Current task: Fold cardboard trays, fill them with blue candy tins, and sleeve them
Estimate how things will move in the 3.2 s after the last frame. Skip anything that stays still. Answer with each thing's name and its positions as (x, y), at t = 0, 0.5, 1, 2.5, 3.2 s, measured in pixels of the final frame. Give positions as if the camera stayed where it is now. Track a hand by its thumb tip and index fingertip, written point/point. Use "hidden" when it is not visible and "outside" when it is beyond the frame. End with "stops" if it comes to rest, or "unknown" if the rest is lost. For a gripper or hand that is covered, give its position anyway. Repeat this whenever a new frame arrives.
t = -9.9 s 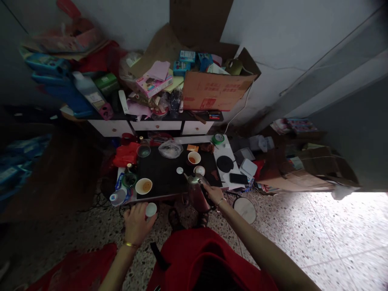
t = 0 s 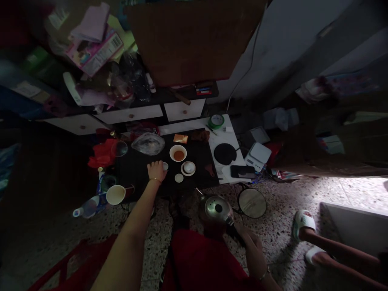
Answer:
stainless steel kettle: (216, 215) (215, 213) (207, 213) (176, 200) (176, 201)
small white teacup: hidden (156, 177) (157, 179) (121, 215) (123, 214)
left hand: (166, 169)/(162, 165) (160, 179)/(150, 173) (159, 182)/(153, 178) (124, 219)/(118, 211) (126, 219)/(120, 211)
right hand: (235, 227)/(231, 230) (234, 225)/(231, 231) (227, 224)/(223, 224) (184, 194)/(189, 209) (183, 195)/(188, 210)

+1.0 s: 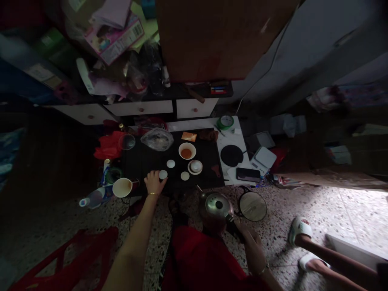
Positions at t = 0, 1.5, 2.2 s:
stainless steel kettle: (216, 212) (187, 196) (187, 198)
small white teacup: (163, 175) (130, 208) (132, 207)
left hand: (166, 178)/(160, 173) (133, 212)/(126, 204) (135, 212)/(128, 204)
right hand: (237, 224)/(231, 224) (196, 192)/(200, 207) (195, 192)/(199, 207)

